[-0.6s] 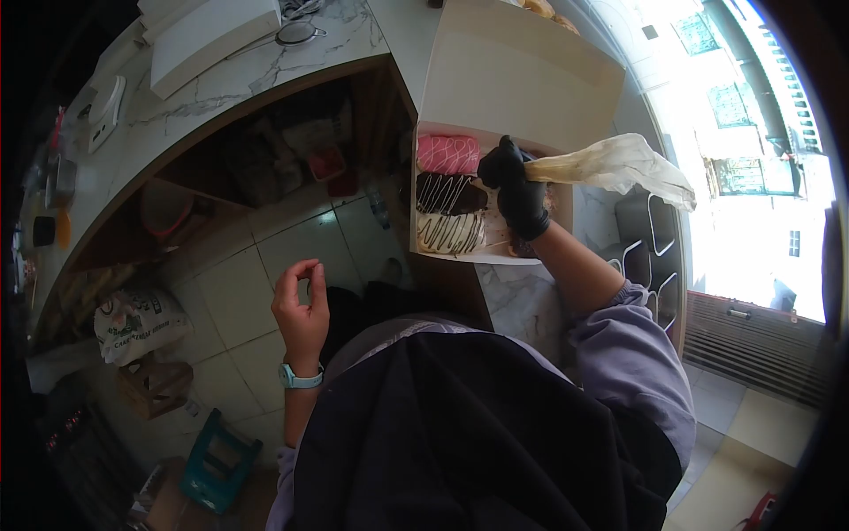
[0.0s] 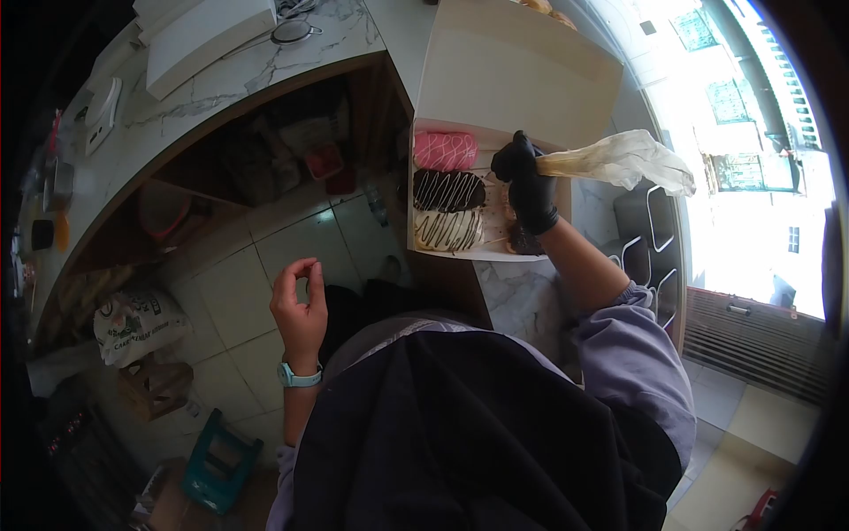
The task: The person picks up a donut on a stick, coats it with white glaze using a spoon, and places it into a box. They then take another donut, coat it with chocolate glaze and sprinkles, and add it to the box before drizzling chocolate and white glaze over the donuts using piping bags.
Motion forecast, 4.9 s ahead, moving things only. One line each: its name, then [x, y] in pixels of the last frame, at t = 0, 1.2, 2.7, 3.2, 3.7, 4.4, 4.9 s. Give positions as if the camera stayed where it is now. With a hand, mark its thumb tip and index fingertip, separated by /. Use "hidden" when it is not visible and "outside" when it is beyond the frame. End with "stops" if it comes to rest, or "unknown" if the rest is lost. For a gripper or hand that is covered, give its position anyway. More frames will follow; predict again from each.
white glaze piping bag: [594, 162] [640, 150] [633, 151] [634, 154] [634, 164] [680, 454] [558, 410]
right hand: [514, 139]/[504, 169] [599, 117]/[581, 139] [584, 122]/[571, 145] [594, 126]/[580, 145] [595, 134]/[583, 154] [706, 452]/[690, 460] [560, 423]/[569, 419]

